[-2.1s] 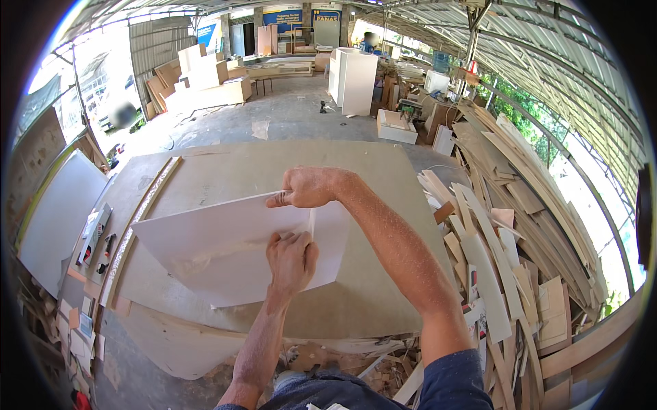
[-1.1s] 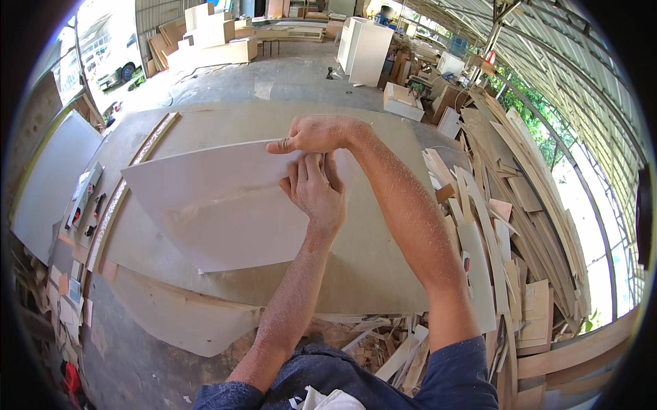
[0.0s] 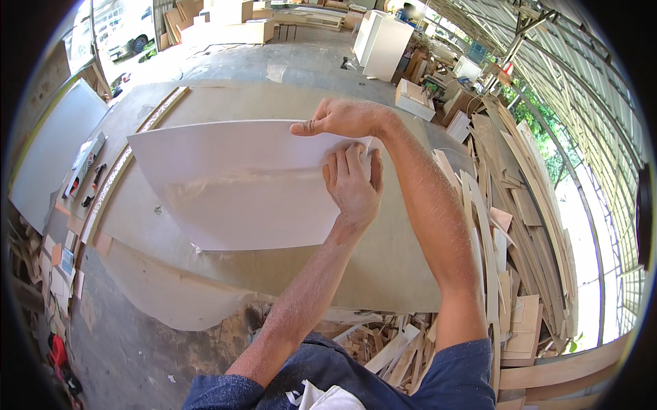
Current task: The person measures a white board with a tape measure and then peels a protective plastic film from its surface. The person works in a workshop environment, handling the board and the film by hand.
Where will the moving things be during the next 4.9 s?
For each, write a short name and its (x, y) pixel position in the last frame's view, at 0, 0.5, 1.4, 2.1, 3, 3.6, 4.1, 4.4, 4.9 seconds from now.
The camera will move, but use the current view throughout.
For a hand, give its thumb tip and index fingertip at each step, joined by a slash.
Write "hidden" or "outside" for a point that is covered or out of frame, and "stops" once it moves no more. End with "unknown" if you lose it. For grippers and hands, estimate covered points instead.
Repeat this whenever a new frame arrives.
white square board: (251, 186) (256, 182) (256, 181) (255, 183) (261, 181) (257, 178) (262, 174) (264, 176) (260, 180)
left hand: (375, 154)/(360, 146) (380, 174)/(378, 174) (370, 187)/(363, 177) (358, 184)/(366, 177) (367, 173)/(365, 168) (361, 191)/(362, 187) (357, 182)/(359, 176) (362, 184)/(359, 182) (347, 209)/(343, 206)

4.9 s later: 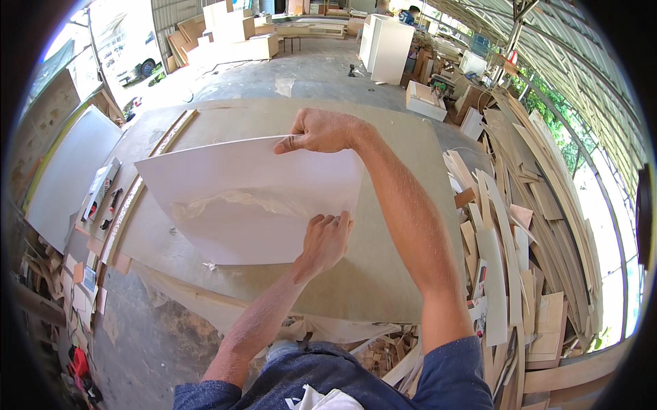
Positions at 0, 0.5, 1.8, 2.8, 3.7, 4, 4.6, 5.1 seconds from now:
white square board: (255, 203) (256, 203) (255, 201) (329, 251) (295, 258) stops
clear protective plastic film: (253, 199) (261, 194) (255, 209) (334, 250) (283, 259) (283, 267) stops
left hand: (349, 223)/(345, 221) (331, 240)/(329, 233) (283, 241)/(279, 242) (267, 276)/(269, 270) (233, 265)/(228, 253) (286, 305)/(287, 293) (297, 318)/(304, 305) (278, 295)/(267, 281)
right hand: (272, 157)/(313, 151) (278, 151)/(314, 151) (224, 151)/(262, 149) (372, 305)/(353, 304) (313, 294)/(317, 279) (320, 291)/(319, 288) (319, 282)/(322, 278) (299, 289)/(303, 286)

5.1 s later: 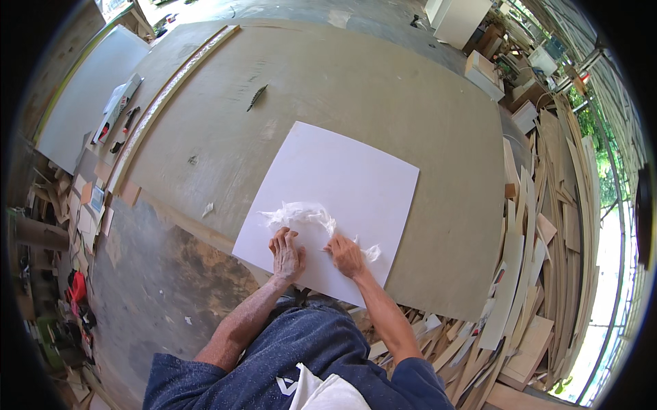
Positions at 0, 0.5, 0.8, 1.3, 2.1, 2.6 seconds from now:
clear protective plastic film: (312, 216) (311, 214) (319, 216) (317, 216) (323, 224) (328, 221)
left hand: (301, 250)/(293, 233) (315, 251)/(318, 240) (322, 245)/(323, 241) (296, 203)/(298, 203) (255, 225)/(253, 213) (268, 218)/(268, 211)
right hand: (326, 248)/(331, 245) (334, 233)/(339, 234) (340, 234)/(344, 237) (320, 248)/(324, 240) (272, 214)/(271, 212) (274, 204)/(277, 196)

